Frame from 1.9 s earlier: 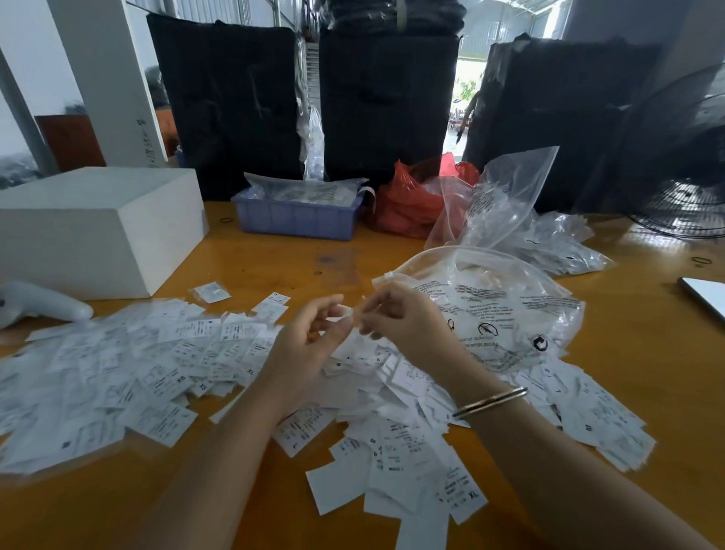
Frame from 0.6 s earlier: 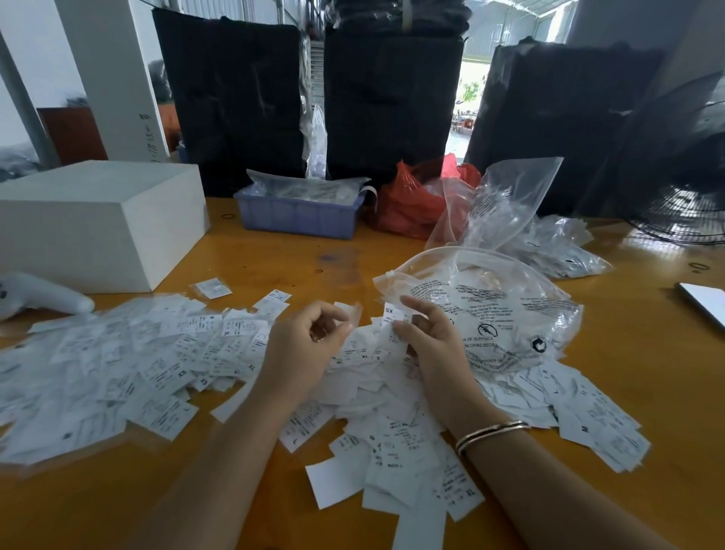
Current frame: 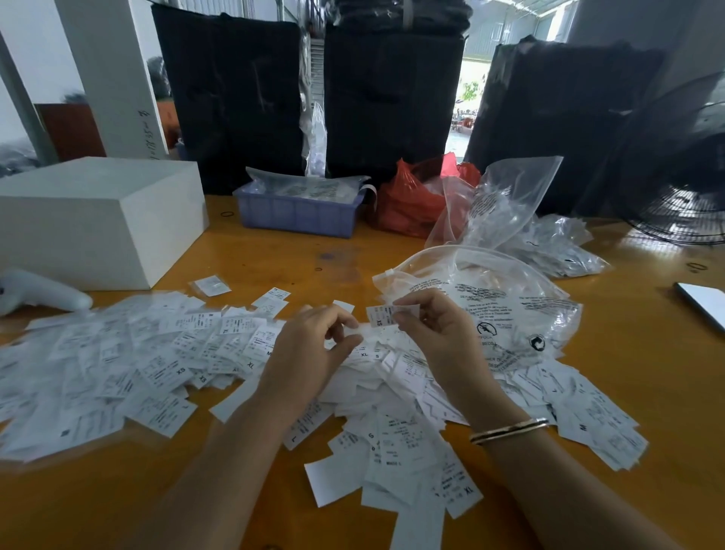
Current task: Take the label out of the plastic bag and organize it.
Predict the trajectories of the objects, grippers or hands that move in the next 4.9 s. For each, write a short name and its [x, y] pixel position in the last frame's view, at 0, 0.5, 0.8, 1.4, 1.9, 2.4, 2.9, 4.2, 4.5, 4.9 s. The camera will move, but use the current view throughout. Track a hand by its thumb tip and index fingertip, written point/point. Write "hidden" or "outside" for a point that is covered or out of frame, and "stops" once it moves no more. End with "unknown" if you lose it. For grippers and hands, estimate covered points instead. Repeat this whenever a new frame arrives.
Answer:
small clear plastic pouch: [356, 330] [362, 334] [367, 329] [363, 332] [265, 308] hidden hidden hidden hidden hidden
white printed label: [390, 314] [377, 330] [378, 320] [365, 337] [265, 308] hidden hidden hidden hidden hidden
small clear plastic pouch: hidden hidden hidden hidden hidden hidden hidden [327, 317] [331, 312] [349, 331]
left hand: [363, 332]/[359, 322] [366, 331]/[363, 328] [369, 326]/[368, 328] [369, 316]/[368, 318] [260, 307]/[264, 281] [299, 323]/[309, 309] [330, 332]/[342, 322] [321, 304]/[324, 296] [329, 302]/[331, 311] [351, 319]/[341, 328]
right hand: [391, 311]/[392, 309] [387, 330]/[381, 326] [381, 321]/[379, 294] [370, 334]/[370, 332] [467, 263]/[453, 253] [479, 300]/[474, 309] [495, 302]/[487, 311] [359, 355]/[343, 340] [392, 335]/[382, 334] [399, 326]/[392, 331]

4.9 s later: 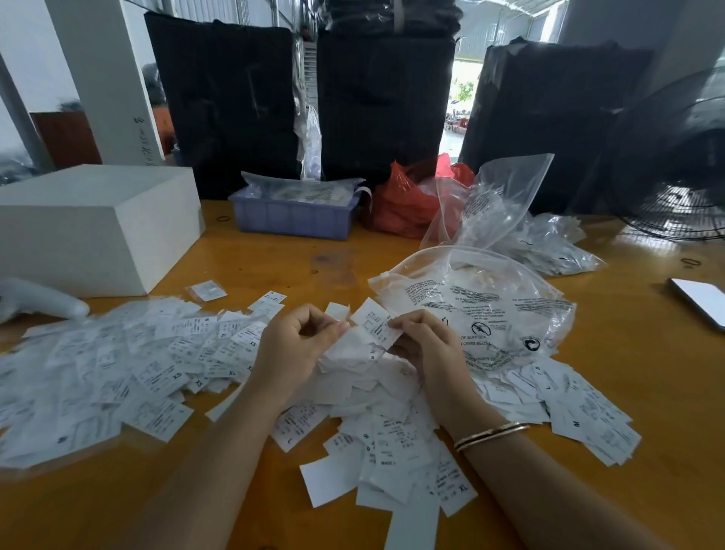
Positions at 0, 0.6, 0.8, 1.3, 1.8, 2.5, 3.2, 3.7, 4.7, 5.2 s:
small clear plastic pouch: [343, 332] [341, 310] [335, 308] [362, 321] [357, 322] [349, 329] [356, 333] [268, 322] hidden hidden
white printed label: [377, 322] [396, 322] [398, 327] [411, 301] [396, 313] [368, 316] [356, 338] [268, 322] hidden hidden
small clear plastic pouch: hidden hidden hidden hidden hidden hidden hidden hidden [352, 312] [331, 311]
left hand: [346, 321]/[336, 330] [343, 325]/[347, 305] [345, 318]/[353, 317] [371, 331]/[362, 336] [366, 327]/[360, 334] [364, 324]/[359, 323] [365, 328]/[364, 328] [274, 313]/[262, 296] [352, 322]/[347, 324] [317, 303]/[312, 288]
right hand: [393, 326]/[386, 331] [400, 324]/[400, 289] [400, 328]/[392, 300] [408, 304]/[404, 302] [391, 313]/[392, 318] [377, 324]/[374, 319] [363, 336]/[360, 332] [468, 265]/[455, 257] [360, 296]/[362, 298] [338, 355]/[330, 354]

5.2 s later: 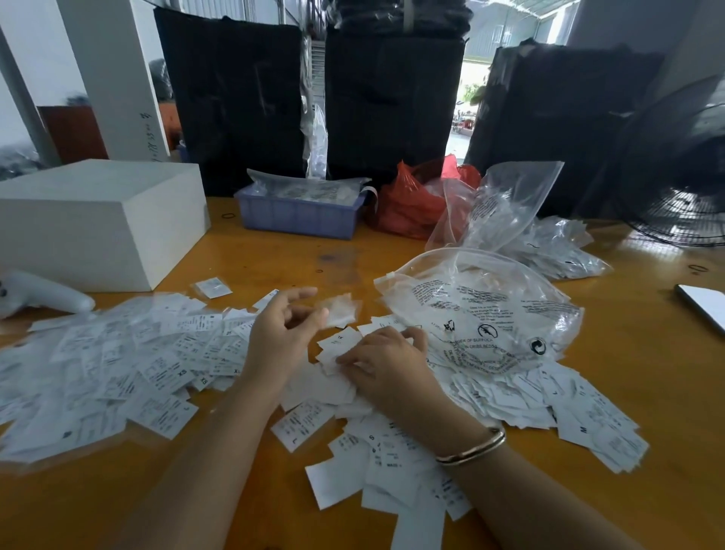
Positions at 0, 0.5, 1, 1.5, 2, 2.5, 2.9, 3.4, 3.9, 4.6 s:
small clear plastic pouch: [338, 311] [348, 313] [365, 323] [353, 313] [330, 303] [348, 314] [351, 322] [354, 341] [356, 342] [368, 347]
white printed label: hidden [392, 318] [386, 327] [397, 309] [398, 309] [402, 302] [403, 304] [387, 332] [386, 336] [386, 344]
left hand: [324, 302]/[318, 288] [338, 308]/[338, 311] [359, 323]/[353, 333] [347, 312]/[347, 321] [342, 318]/[350, 314] [366, 323]/[354, 340] [362, 340]/[358, 341] [366, 354]/[355, 357] [367, 356]/[357, 358] [379, 354]/[377, 356]
right hand: [343, 356]/[336, 354] [414, 319]/[401, 296] [364, 334]/[361, 338] [399, 322]/[405, 285] [400, 320]/[402, 293] [408, 311]/[400, 305] [394, 315]/[413, 284] [390, 325]/[386, 337] [392, 331]/[388, 342] [380, 344]/[372, 341]

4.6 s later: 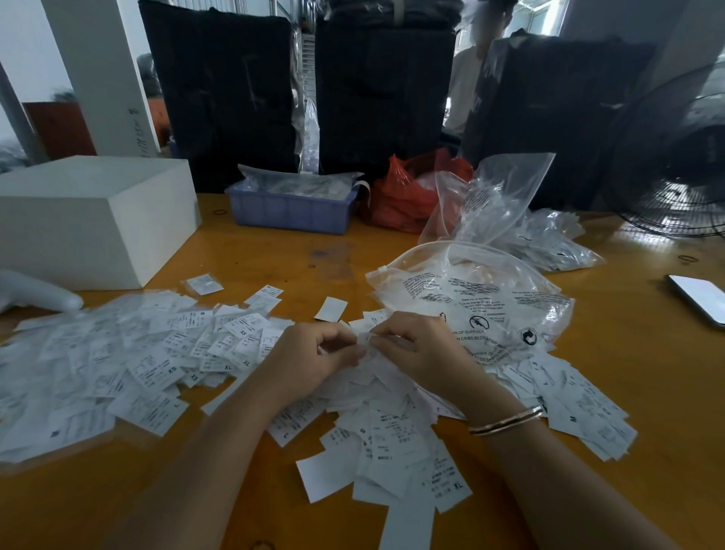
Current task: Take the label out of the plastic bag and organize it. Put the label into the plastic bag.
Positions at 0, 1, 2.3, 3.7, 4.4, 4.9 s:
small clear plastic pouch: [359, 341] [340, 311] [345, 330] hidden hidden hidden
white printed label: [377, 338] [386, 293] [360, 323] hidden hidden hidden
small clear plastic pouch: hidden hidden hidden hidden [418, 285] [357, 304]
left hand: [370, 348]/[368, 349] [348, 319]/[347, 322] [362, 326]/[360, 329] [323, 322]/[329, 312] [351, 308]/[359, 307] [336, 308]/[337, 312]
right hand: [371, 338]/[364, 335] [405, 293]/[400, 291] [370, 326]/[366, 301] [466, 300]/[468, 304] [421, 269]/[425, 272] [368, 320]/[374, 318]

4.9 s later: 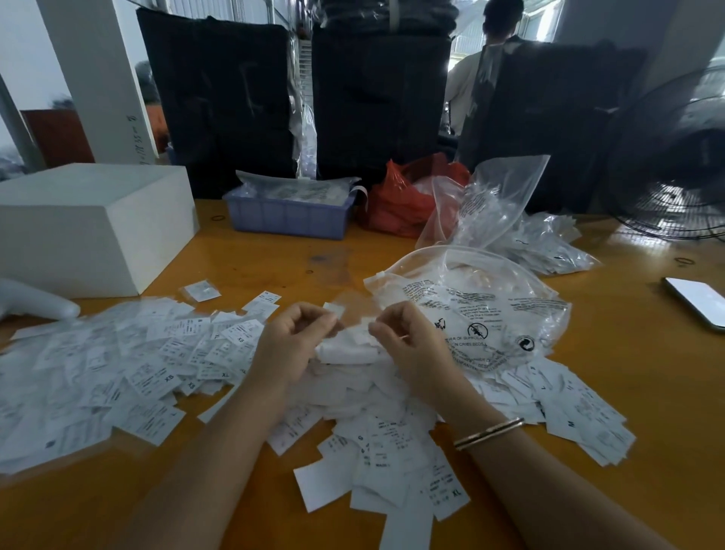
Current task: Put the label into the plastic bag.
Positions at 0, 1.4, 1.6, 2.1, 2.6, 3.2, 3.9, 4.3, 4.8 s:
small clear plastic pouch: [355, 310] [361, 333] [368, 337] [343, 318] [340, 315] [338, 318] [329, 317] stops
white printed label: hidden [374, 328] [376, 327] [395, 301] [386, 316] [380, 323] [386, 313] [377, 323] [367, 333]
left hand: [333, 315]/[335, 318] [358, 325]/[357, 306] [363, 334]/[366, 326] [339, 315]/[345, 316] [339, 315]/[344, 317] [347, 319]/[344, 318] [341, 320]/[344, 308] [338, 316]/[338, 305] [343, 316]/[344, 308]
right hand: [365, 326]/[371, 324] [370, 334]/[373, 347] [366, 338]/[370, 348] [397, 317]/[402, 287] [391, 324]/[388, 299] [383, 331]/[382, 301] [401, 312]/[400, 305] [389, 323]/[389, 318] [378, 332]/[376, 328]

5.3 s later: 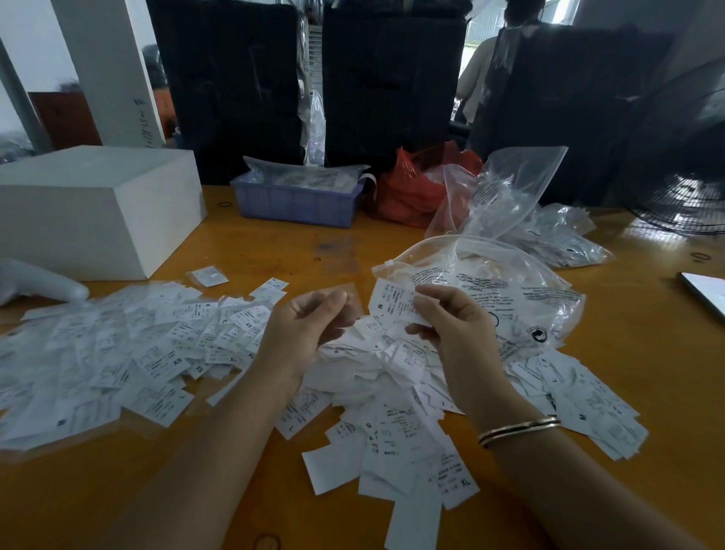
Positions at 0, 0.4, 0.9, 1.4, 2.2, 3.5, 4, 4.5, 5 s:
small clear plastic pouch: [342, 304] [346, 304] [347, 305] [347, 303] [352, 299] [356, 319] [354, 316] [369, 327] [286, 301]
white printed label: [398, 303] [397, 293] [392, 291] [389, 295] [398, 303] [405, 294] [400, 311] [382, 321] [286, 303]
left hand: [346, 292]/[357, 296] [353, 292]/[364, 295] [357, 296]/[371, 306] [351, 295]/[367, 305] [354, 288]/[368, 288] [371, 317]/[368, 320] [369, 311]/[368, 312] [374, 314]/[377, 320] [287, 282]/[282, 271]
right hand: [413, 301]/[412, 292] [413, 291]/[413, 285] [409, 290]/[410, 288] [405, 292]/[406, 291] [419, 304]/[399, 299] [407, 300]/[413, 271] [401, 314]/[397, 294] [394, 308]/[402, 292] [443, 252]/[427, 248]

